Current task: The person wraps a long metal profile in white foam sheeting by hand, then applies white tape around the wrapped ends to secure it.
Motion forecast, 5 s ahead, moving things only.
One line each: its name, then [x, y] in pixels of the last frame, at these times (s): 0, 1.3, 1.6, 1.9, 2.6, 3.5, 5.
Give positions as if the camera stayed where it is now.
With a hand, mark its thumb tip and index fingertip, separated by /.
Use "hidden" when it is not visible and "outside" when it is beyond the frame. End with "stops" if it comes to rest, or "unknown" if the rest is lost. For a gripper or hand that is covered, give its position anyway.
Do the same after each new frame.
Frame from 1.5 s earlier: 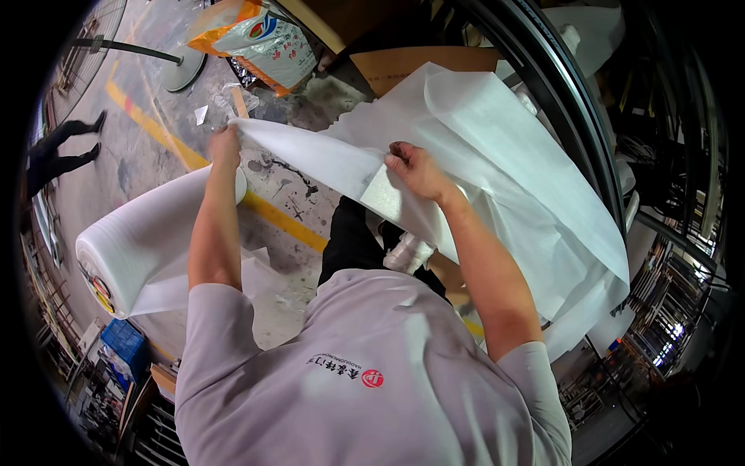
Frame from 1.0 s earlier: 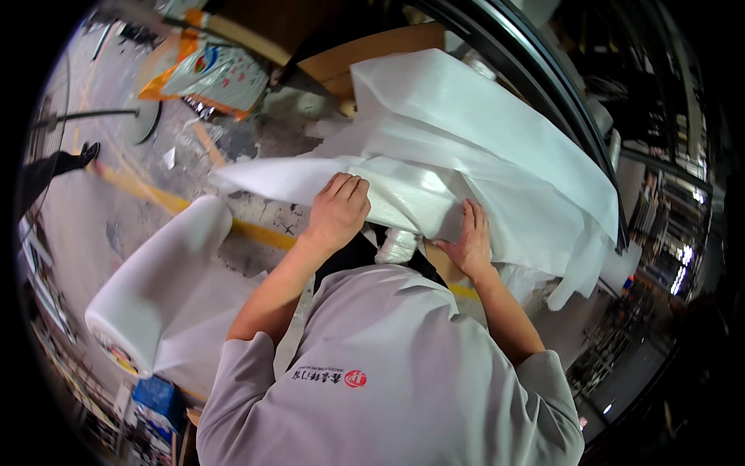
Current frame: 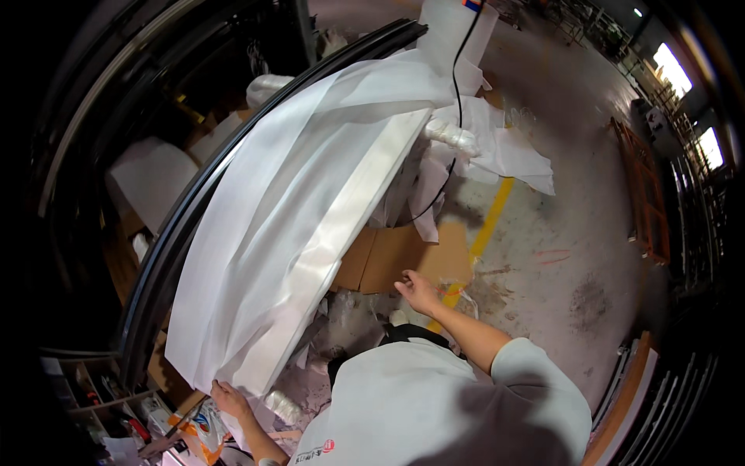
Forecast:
white foam sheet: [297, 216] [334, 156] [355, 151] [345, 172] [329, 219] [336, 297] [300, 259]
beige grooved metal profile: hidden hidden hidden hidden hidden [287, 227] [247, 170]
thin metal strip with blue film: hidden hidden hidden hidden hidden [302, 217] [251, 186]
left hand: [222, 381]/[216, 378] [374, 158]/[370, 170] [383, 160]/[383, 177] [389, 164]/[391, 179] [393, 150]/[392, 164] [305, 293]/[308, 300] [283, 303]/[287, 313]
right hand: [397, 283]/[404, 273] [439, 91]/[443, 94] [438, 55]/[441, 62] [438, 88]/[439, 90] [405, 99]/[399, 97] [335, 253]/[337, 250] [318, 74]/[321, 71]

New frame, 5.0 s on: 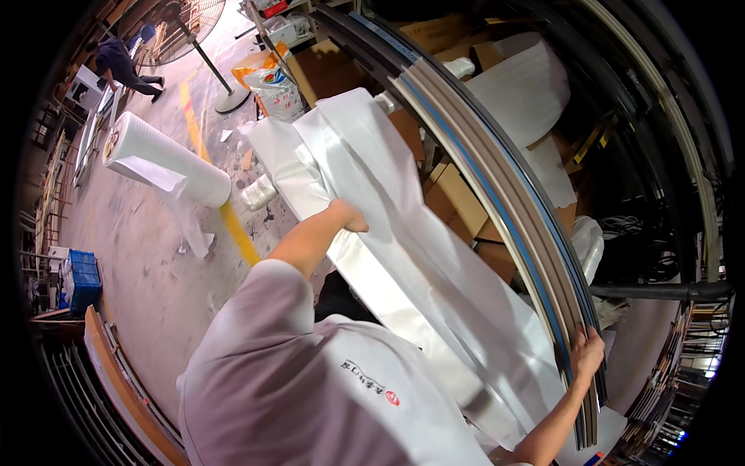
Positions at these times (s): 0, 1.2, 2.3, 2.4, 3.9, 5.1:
white foam sheet: [407, 250] [373, 227] [385, 215] stops
beige grooved metal profile: [512, 221] [346, 263] [376, 296] [375, 297] [405, 308] [343, 263]
thin metal strip with blue film: [495, 221] [336, 279] [366, 304] [365, 304] [389, 314] [330, 266]
left hand: [365, 227]/[355, 224] [257, 119]/[252, 126] [301, 193]/[306, 183] [301, 191]/[305, 182] [328, 206]/[326, 202] [359, 263]/[357, 261]
right hand: [580, 330]/[583, 331] [438, 347]/[449, 354] [417, 332]/[433, 329] [413, 332]/[434, 326] [410, 331]/[427, 314] [364, 232]/[367, 242]

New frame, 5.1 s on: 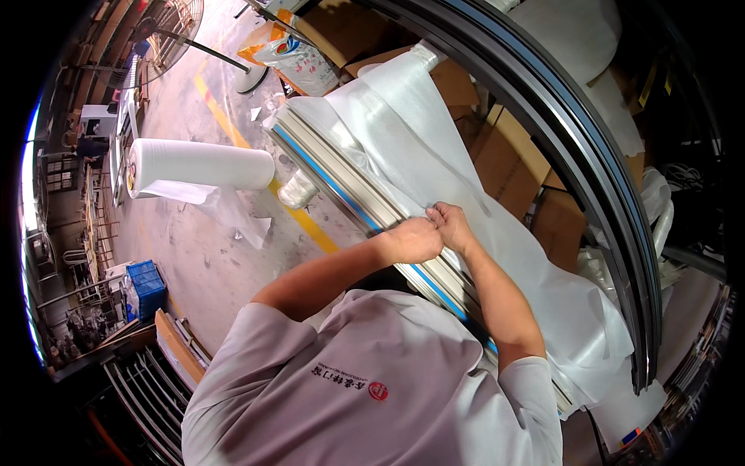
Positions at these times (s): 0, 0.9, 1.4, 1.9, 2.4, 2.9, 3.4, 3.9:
white foam sheet: [454, 192] [454, 192] [454, 192] [454, 192] [409, 133] [462, 119] [367, 238] [369, 236]
beige grooved metal profile: [407, 239] [408, 224] [413, 225] [409, 230] [354, 241] [366, 219] [385, 227] [432, 218]
thin metal strip with blue film: [393, 246] [391, 234] [396, 235] [387, 235] [326, 286] [345, 254] [361, 244] [414, 224]
left hand: [426, 248]/[423, 246] [445, 258]/[442, 259] [442, 254]/[441, 253] [329, 234]/[337, 228] [433, 167]/[447, 163] [412, 165]/[424, 160] [307, 223]/[315, 214] [289, 271]/[294, 267]
right hand: [428, 211]/[432, 221] [459, 289]/[472, 275] [467, 313]/[472, 283] [475, 338]/[482, 305] [466, 438]/[488, 370] [477, 419]/[491, 362] [488, 389]/[496, 333] [489, 305]/[491, 277]

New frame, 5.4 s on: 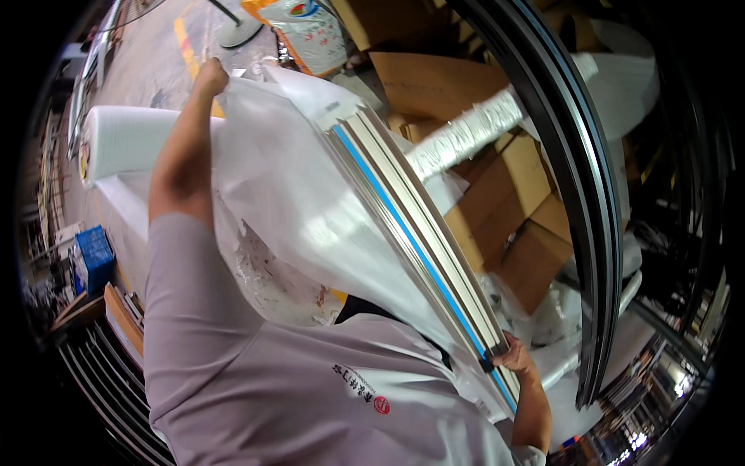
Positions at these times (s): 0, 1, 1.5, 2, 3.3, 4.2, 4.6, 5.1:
white foam sheet: [314, 210] [482, 387] [491, 389] [483, 389] [473, 392] [467, 392] [461, 388] [468, 396]
beige grooved metal profile: [425, 239] [512, 383] [513, 385] [515, 395] [516, 392] [508, 376] [506, 372] [504, 368]
thin metal strip with blue film: [410, 245] [501, 386] [503, 388] [506, 399] [507, 400] [500, 384] [499, 381] [497, 377]
left hand: [227, 68]/[225, 63] [475, 398]/[478, 392] [486, 389]/[485, 389] [489, 396]/[494, 390] [506, 405]/[511, 398] [498, 388]/[507, 382] [494, 387]/[500, 382] [493, 383]/[499, 379]
right hand: [491, 362]/[498, 334] [486, 402]/[480, 397] [508, 412]/[510, 406] [514, 420]/[515, 409] [497, 403]/[505, 393] [467, 437]/[462, 436] [488, 411]/[486, 405] [487, 424]/[490, 421]

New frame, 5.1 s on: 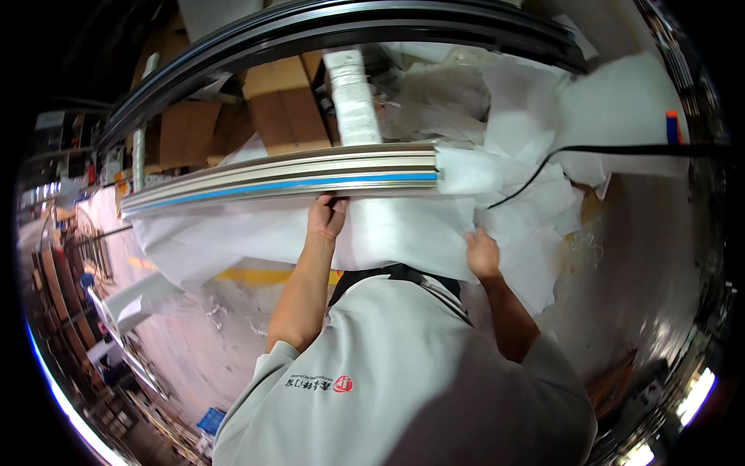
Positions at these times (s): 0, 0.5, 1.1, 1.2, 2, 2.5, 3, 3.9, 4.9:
white foam sheet: [343, 233] [286, 227] [334, 233] stops
thin metal strip with blue film: [285, 186] [277, 180] [282, 186] [278, 187] [282, 190] [283, 190] [281, 193] [281, 199] [265, 191]
left hand: [331, 193]/[334, 182] [311, 244]/[311, 238] [334, 194]/[320, 192] [334, 195]/[319, 195] [346, 185]/[342, 182] [346, 188]/[343, 181] [347, 191]/[343, 184] [344, 202]/[340, 190] [345, 195]/[339, 190]
right hand: [468, 235]/[476, 229] [383, 194]/[385, 179] [430, 178]/[444, 181] [425, 181]/[443, 179] [439, 178]/[436, 184] [438, 176]/[434, 179] [436, 180]/[433, 188] [430, 178]/[426, 187] [409, 197]/[421, 192]

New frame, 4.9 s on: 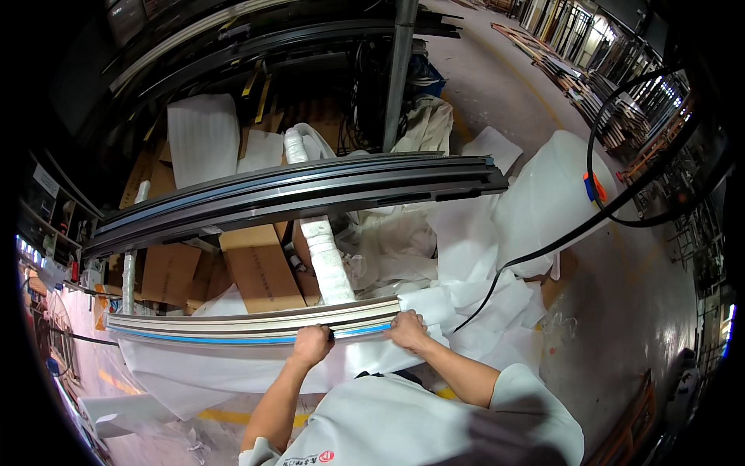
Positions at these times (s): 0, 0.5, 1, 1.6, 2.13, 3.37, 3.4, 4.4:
white foam sheet: [268, 367] [268, 367] [268, 367] [268, 367] [268, 367] [242, 378] [235, 378] [241, 306]
thin metal strip with blue film: [254, 340] [265, 342] [247, 290] [263, 265] stops
left hand: [331, 341]/[325, 338] [322, 343]/[315, 340] [280, 313]/[276, 313] [290, 377]/[286, 371] [232, 411]/[244, 406] [147, 394]/[154, 386] [142, 392]/[148, 384] [118, 281]/[119, 275]
right hand: [384, 335]/[393, 330] [364, 339]/[360, 335] [393, 310]/[392, 304] [395, 266]/[390, 260] [410, 316]/[409, 314] [352, 388]/[345, 384] [353, 392]/[343, 387] [331, 246]/[333, 248]

